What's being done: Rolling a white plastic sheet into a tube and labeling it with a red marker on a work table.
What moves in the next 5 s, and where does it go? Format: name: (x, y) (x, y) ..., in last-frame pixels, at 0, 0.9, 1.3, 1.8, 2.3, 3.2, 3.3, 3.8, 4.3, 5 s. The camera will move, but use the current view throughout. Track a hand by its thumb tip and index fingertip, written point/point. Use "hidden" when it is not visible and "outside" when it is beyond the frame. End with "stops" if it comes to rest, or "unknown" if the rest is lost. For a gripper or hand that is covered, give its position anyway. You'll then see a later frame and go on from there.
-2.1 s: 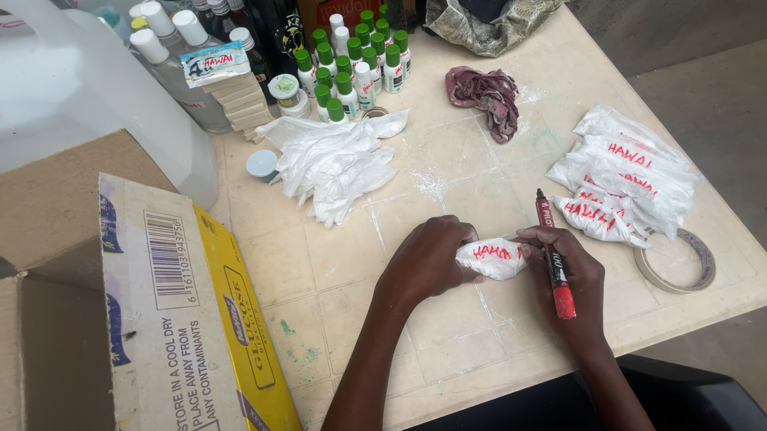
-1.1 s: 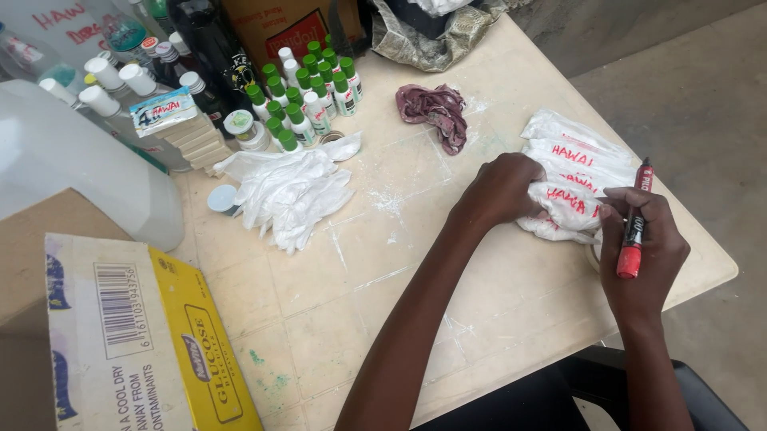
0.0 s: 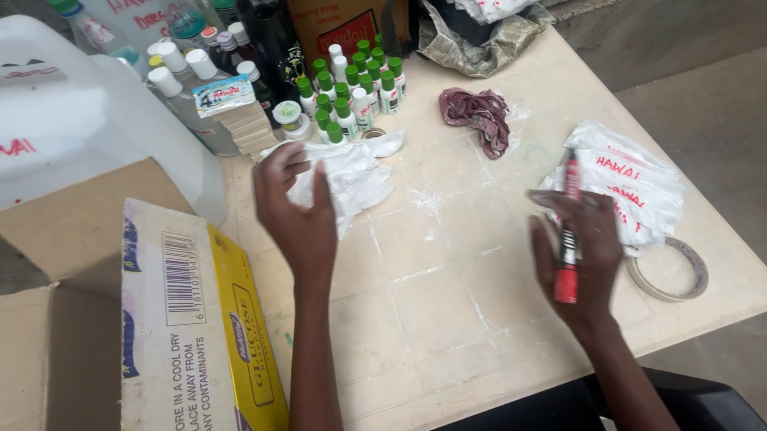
red marker: (569, 227) (424, 172) (429, 171) (430, 169) (460, 172) (533, 229) (528, 236) (524, 257) (526, 267) (510, 285)
rolled white plastic packet: hidden (309, 206) (314, 194) (330, 185) (387, 189) (458, 235) (457, 241) (455, 249) (447, 256) (448, 270)
left hand: (318, 161)/(299, 146) (296, 200)/(281, 194) (289, 183)/(287, 177) (304, 182)/(305, 180) (350, 195)/(348, 190) (426, 234)/(430, 221) (424, 238)/(429, 226) (423, 262)/(427, 251) (421, 244)/(421, 231) (420, 266)/(426, 257)
right hand: (536, 215)/(539, 200) (400, 173)/(400, 160) (405, 173)/(404, 161) (390, 175)/(400, 153) (430, 169)/(426, 159) (502, 224)/(502, 215) (501, 236)/(500, 223) (492, 258)/(494, 250) (492, 258)/(487, 250) (487, 270)/(477, 263)

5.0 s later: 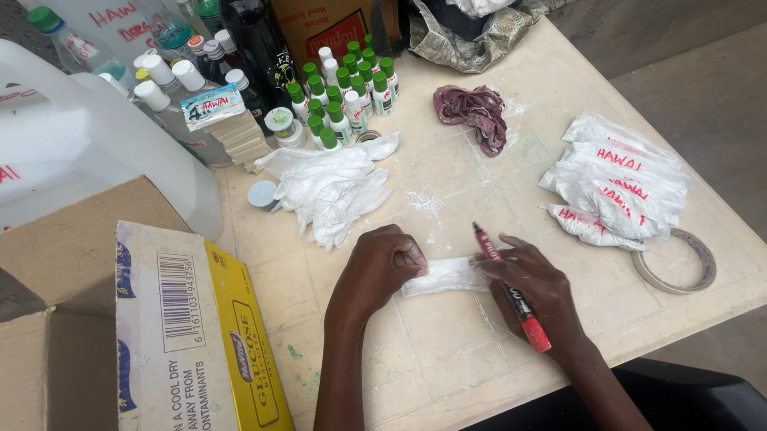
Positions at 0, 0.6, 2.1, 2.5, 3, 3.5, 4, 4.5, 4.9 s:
red marker: (512, 290) (536, 280) (508, 293) (539, 286) (523, 283) (534, 285) (553, 283) (531, 295) (523, 296)
rolled white plastic packet: (448, 275) (471, 275) (448, 278) (472, 287) (461, 289) (468, 289) (474, 286) (470, 293) (465, 301)
left hand: (420, 272)/(426, 262) (452, 268)/(454, 272) (427, 300)/(430, 296) (432, 275)/(441, 279) (426, 283)/(429, 289) (436, 292)/(438, 291) (430, 284)/(432, 291) (426, 280)/(422, 303) (420, 288)/(410, 309)
right hand: (488, 275)/(477, 269) (527, 262)/(508, 253) (501, 284)/(484, 281) (514, 269)/(507, 269) (498, 272)/(494, 267) (522, 279)/(508, 266) (523, 273)/(524, 263) (526, 280)/(503, 279) (506, 287)/(500, 279)

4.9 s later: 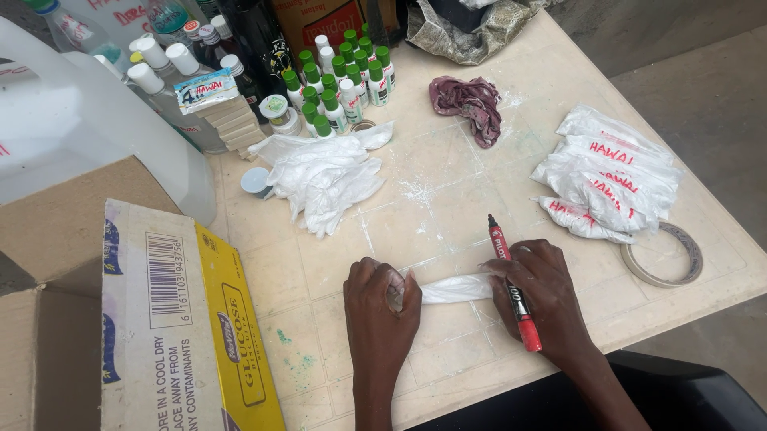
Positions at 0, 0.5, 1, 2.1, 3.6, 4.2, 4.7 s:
red marker: (512, 285) (502, 308) (497, 298) (498, 255) (504, 331) (492, 331) (498, 326)
left hand: (411, 276)/(400, 296) (423, 279)/(408, 287) (427, 308)/(420, 298) (437, 296)/(426, 280) (465, 329)/(450, 287) stops
right hand: (496, 276)/(489, 268) (481, 302)/(477, 291) (497, 289)/(476, 279) (501, 256)/(484, 242) (480, 330)/(478, 306) (495, 324)/(473, 307) (484, 329)/(469, 298)

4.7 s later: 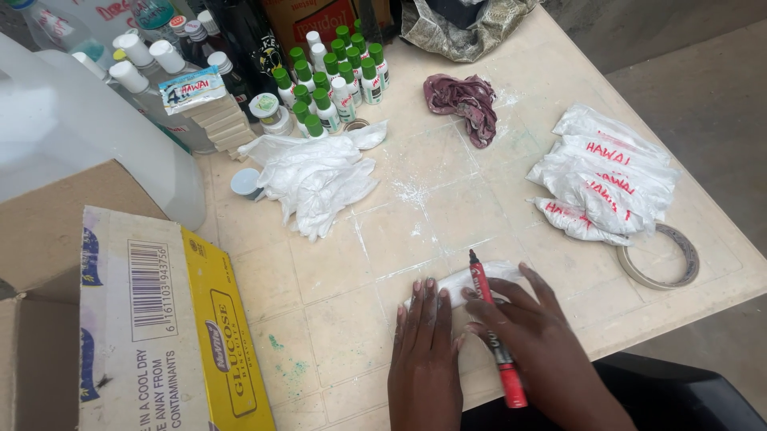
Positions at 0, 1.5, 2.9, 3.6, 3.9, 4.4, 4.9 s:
red marker: (495, 330) (520, 293) (450, 293) (482, 234) (485, 240) (456, 311) (448, 304)
rolled white plastic packet: (461, 285) (459, 288) (431, 245) (430, 246) (428, 246) (432, 242) (431, 241)
left hand: (458, 334)/(443, 292) (408, 327)/(416, 299) (410, 294)/(407, 277) stops
right hand: (481, 333)/(466, 302) (531, 311)/(496, 276) (438, 296)/(429, 289) (469, 245)/(462, 220) (466, 243)/(456, 210) (432, 308)/(430, 304) (436, 301)/(414, 289)

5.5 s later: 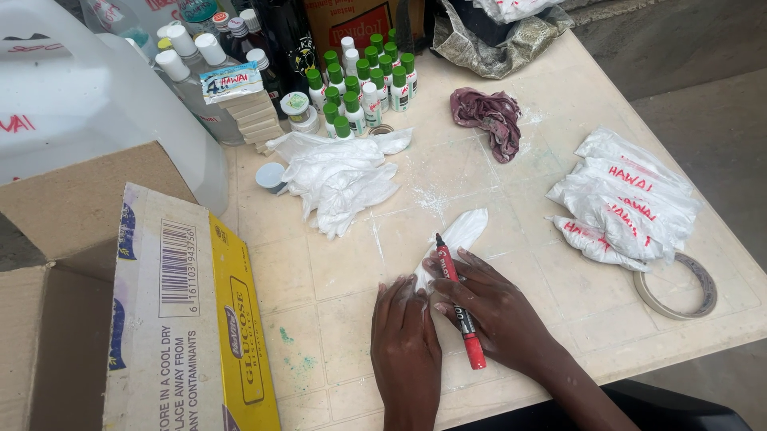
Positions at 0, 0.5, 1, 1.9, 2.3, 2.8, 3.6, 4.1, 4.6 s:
red marker: (459, 303) (463, 298) (519, 297) (512, 273) (503, 281) (496, 277) (495, 280) (491, 277) (501, 278)
left hand: (423, 303)/(425, 294) (420, 303)/(423, 294) (421, 300)/(421, 295) (431, 298)/(421, 278) (430, 298)/(423, 282) (423, 298)/(419, 287) stops
right hand: (440, 305)/(429, 284) (447, 301)/(438, 282) (495, 283)/(486, 256) (474, 272)/(478, 268) (464, 282)/(471, 275) (463, 280)/(465, 271) (462, 282)/(465, 277) (457, 280)/(460, 271) (467, 279)/(472, 273)

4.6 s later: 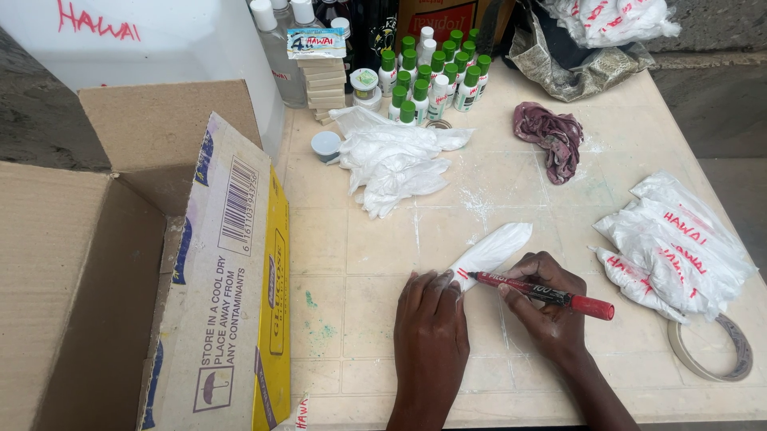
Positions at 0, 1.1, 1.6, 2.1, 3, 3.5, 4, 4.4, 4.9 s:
right hand: (505, 287)/(512, 282) (499, 283)/(505, 274) (504, 285)/(508, 279) (506, 282)/(513, 277) (503, 279)/(506, 268) (506, 278)/(513, 267) (514, 277)/(518, 269) (514, 275)/(518, 267) (512, 268)/(517, 261)

